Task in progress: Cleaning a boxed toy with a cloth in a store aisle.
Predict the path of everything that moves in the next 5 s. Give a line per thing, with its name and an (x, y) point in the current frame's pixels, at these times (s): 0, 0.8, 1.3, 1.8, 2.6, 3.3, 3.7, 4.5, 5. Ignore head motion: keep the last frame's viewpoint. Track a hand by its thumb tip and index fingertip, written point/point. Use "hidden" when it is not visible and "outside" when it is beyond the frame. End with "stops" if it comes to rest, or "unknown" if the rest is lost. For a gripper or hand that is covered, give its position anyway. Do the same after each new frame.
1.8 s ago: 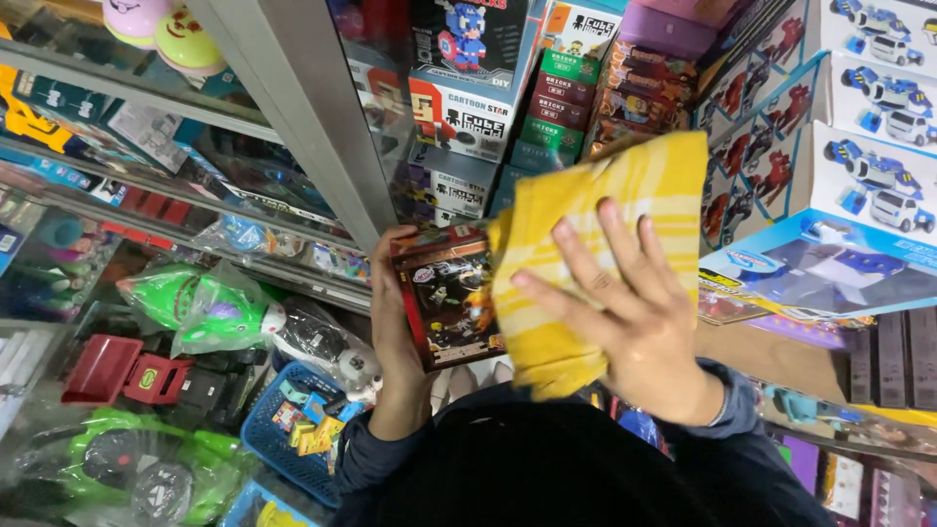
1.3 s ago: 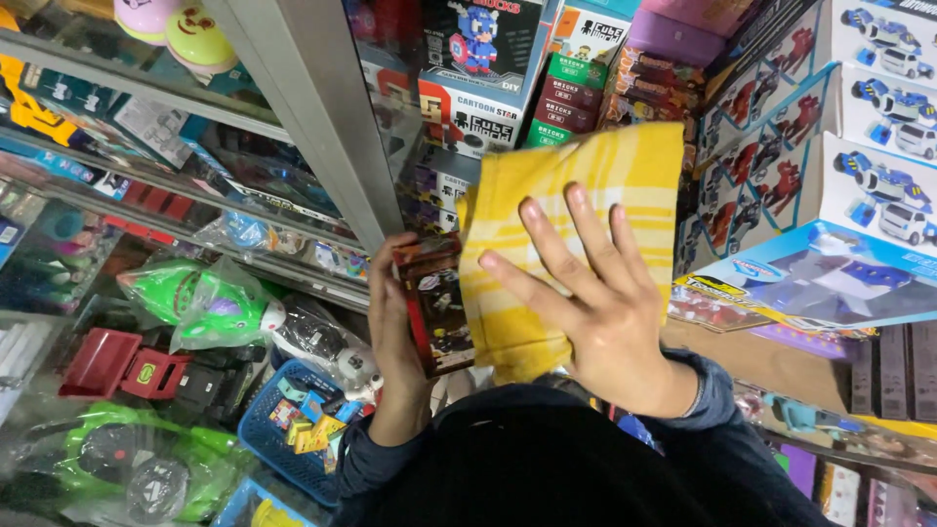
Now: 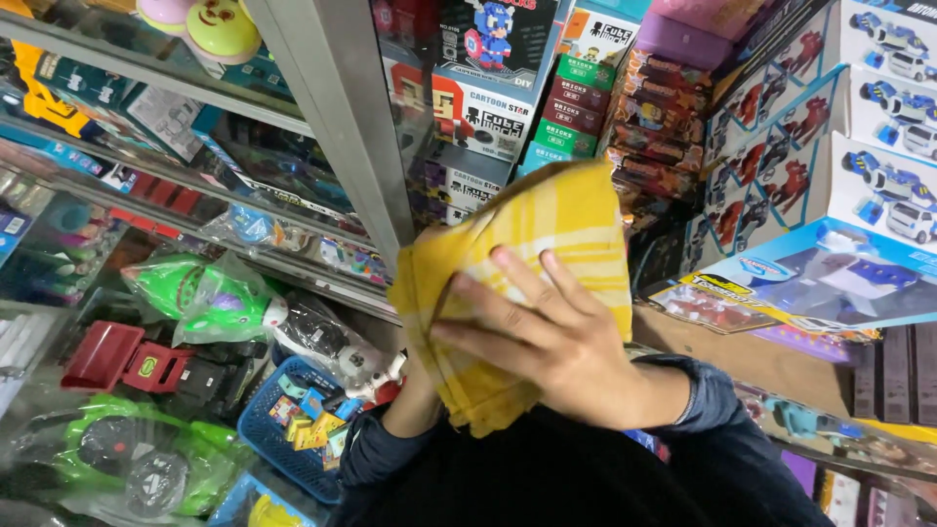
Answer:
yellow checked cloth: (512, 281) (569, 301) (515, 296) (520, 302) (629, 315) (666, 309) (666, 327) (684, 354) (676, 352)
toy box with orange fox figure: hidden (497, 271) (488, 233) (471, 239) (508, 309) (582, 333) (604, 247) (664, 181) (666, 171)
left hand: (464, 283)/(452, 247) (383, 265)/(400, 223) (451, 278)/(444, 236) (416, 268)/(425, 227) (391, 281)/(420, 237) (508, 327)/(486, 278) (550, 237)/(554, 190) (623, 199)/(635, 152) (625, 191)/(636, 130)
right hand: (502, 338)/(440, 324) (556, 356)/(509, 346) (505, 365)/(446, 342) (507, 371)/(449, 355) (608, 364)/(614, 335) (656, 354)/(681, 310) (673, 350)/(688, 318) (694, 378)/(692, 357) (685, 381)/(680, 358)

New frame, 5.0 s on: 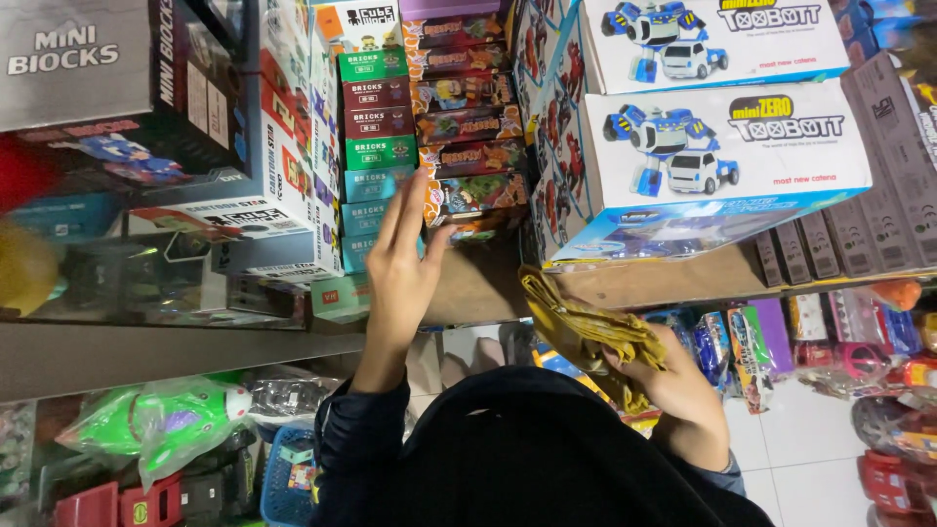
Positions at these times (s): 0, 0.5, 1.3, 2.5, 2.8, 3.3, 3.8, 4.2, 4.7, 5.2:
yellow checked cloth: (590, 334) (604, 339) (809, 274) (824, 316) (829, 333) (805, 369) (775, 376) (618, 352) (535, 371) (516, 309)
black toy box with orange toad figure: hidden hidden (812, 129) (801, 198) (809, 222) (770, 279) (637, 366) (482, 388) (358, 471) (348, 459)
left hand: (454, 224)/(421, 171) (458, 229)/(416, 175) (763, 291)/(734, 208) (762, 292)/(725, 226) (753, 301)/(736, 241) (685, 312)/(684, 282) (549, 349)/(555, 319) (414, 366)/(396, 321) (336, 461)/(253, 395) (316, 468)/(242, 414)
right hand: (609, 360)/(596, 338) (619, 361)/(611, 338) (802, 292)/(830, 259) (827, 309)/(838, 273) (833, 330)/(850, 293) (823, 371)/(829, 334) (806, 392)/(812, 351) (663, 353)/(643, 313) (551, 439)/(521, 384) (525, 360)/(510, 336)

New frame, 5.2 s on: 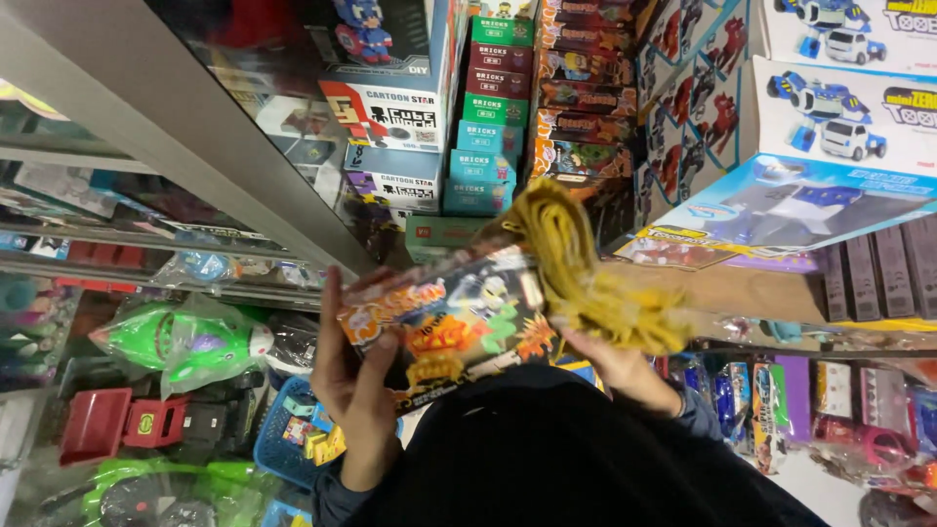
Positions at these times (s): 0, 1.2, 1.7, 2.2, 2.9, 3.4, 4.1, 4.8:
yellow checked cloth: (586, 275) (591, 284) (612, 268) (591, 290) (616, 265) (587, 277) (583, 276) (638, 251)
black toy box with orange toad figure: (447, 325) (449, 332) (498, 362) (451, 335) (491, 364) (461, 343) (452, 342) (505, 354)
left hand: (401, 340)/(348, 276) (410, 343)/(352, 273) (422, 360)/(369, 294) (386, 345)/(313, 287) (431, 364)/(382, 299) (386, 352)/(317, 299) (409, 357)/(354, 299) (438, 349)/(399, 287)
right hand: (583, 324)/(572, 300) (584, 327)/(572, 308) (609, 346)/(591, 327) (593, 352)/(609, 323) (606, 322)/(608, 320) (582, 361)/(580, 348) (585, 330)/(582, 320) (612, 318)/(612, 307)

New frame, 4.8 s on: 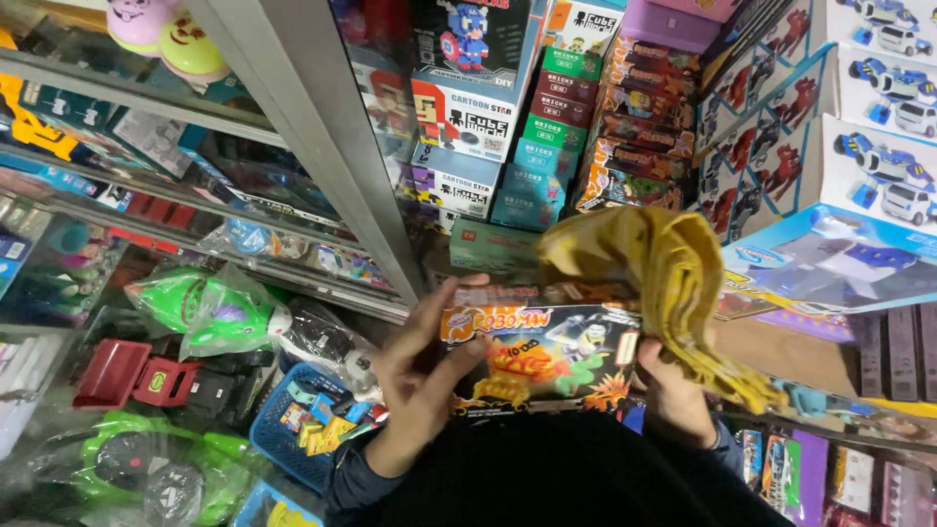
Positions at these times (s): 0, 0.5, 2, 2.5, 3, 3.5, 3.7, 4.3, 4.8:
yellow checked cloth: (666, 285) (639, 320) (629, 306) (657, 276) (678, 269) (611, 321) (669, 279) (662, 270) (645, 298)
black toy box with orange toad figure: (539, 351) (488, 299) (511, 289) (528, 309) (544, 319) (499, 291) (533, 310) (531, 313) (520, 312)
left hand: (469, 340)/(443, 274) (416, 314)/(359, 255) (496, 353)/(416, 263) (513, 380)/(455, 283) (510, 377)/(442, 284) (483, 361)/(408, 273) (514, 377)/(457, 276) (510, 382)/(454, 281) (488, 366)/(412, 270)
right hand: (630, 347)/(632, 336) (628, 363)/(645, 333) (599, 360)/(609, 339) (609, 360)/(629, 335) (636, 336)/(619, 328) (585, 381)/(584, 369) (586, 380)/(589, 371) (635, 338)/(632, 338) (619, 330)/(612, 328)

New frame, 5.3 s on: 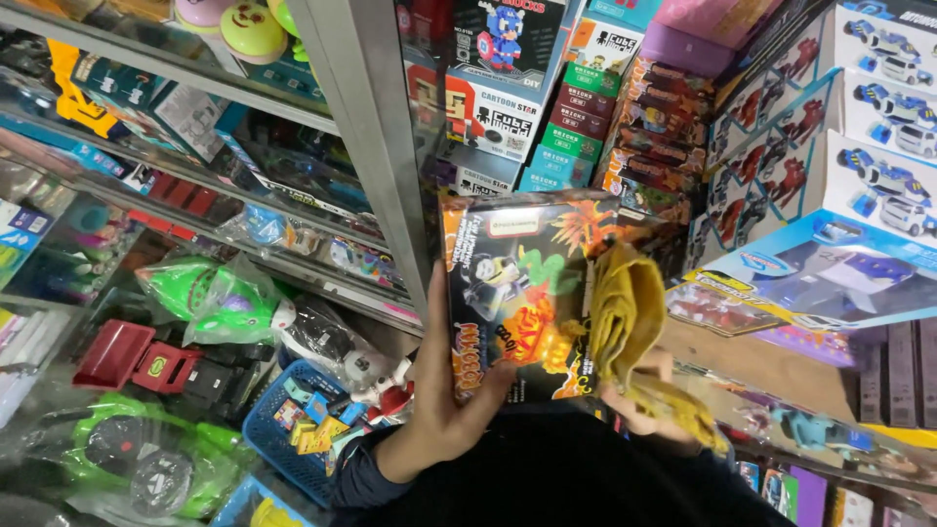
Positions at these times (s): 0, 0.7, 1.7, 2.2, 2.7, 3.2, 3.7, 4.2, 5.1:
yellow checked cloth: (630, 325) (608, 339) (623, 337) (588, 376) (688, 308) (601, 354) (648, 307) (635, 311) (634, 304)
black toy box with orange toad figure: (527, 297) (515, 304) (520, 294) (486, 269) (557, 309) (504, 270) (538, 298) (534, 302) (526, 324)
left hand: (513, 364)/(451, 273) (490, 352)/(417, 268) (485, 348)/(417, 268) (479, 343)/(406, 264) (517, 370)/(463, 287) (487, 336)/(427, 264) (523, 366)/(476, 279) (507, 361)/(442, 284) (484, 354)/(468, 242)
right hand: (611, 386)/(610, 378) (623, 365)/(640, 347) (588, 422)/(567, 402) (595, 393)/(584, 379) (605, 379)/(598, 366) (602, 360)/(600, 347) (624, 355)/(628, 336) (629, 363)/(629, 353) (624, 354)/(633, 338)

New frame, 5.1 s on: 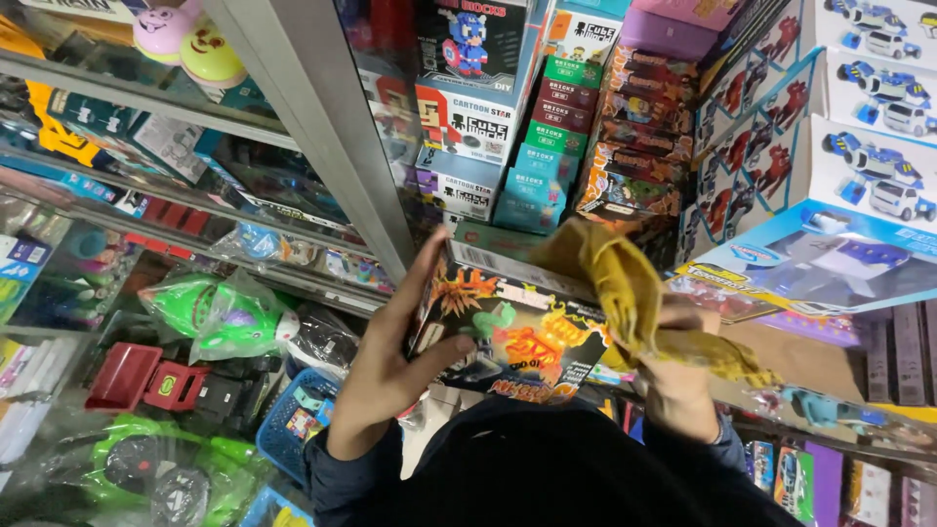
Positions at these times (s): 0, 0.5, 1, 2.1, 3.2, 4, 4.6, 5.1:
yellow checked cloth: (627, 293) (614, 325) (643, 309) (601, 329) (631, 323) (640, 295) (620, 280) (582, 321)
black toy box with orange toad figure: (512, 322) (478, 292) (504, 314) (461, 288) (485, 301) (484, 281) (510, 314) (472, 288)
left hand: (473, 354)/(449, 242) (430, 337)/(348, 258) (467, 346)/(408, 264) (410, 339)/(321, 269) (454, 343)/(380, 268) (446, 332)/(359, 281) (494, 364)/(410, 269) (496, 366)/(417, 263)
right hand: (619, 345)/(627, 328) (600, 355)/(602, 342) (636, 348)/(669, 324) (627, 347)/(659, 300) (624, 352)/(638, 336) (608, 347)/(615, 335) (606, 334)/(612, 322) (625, 333)/(617, 328)

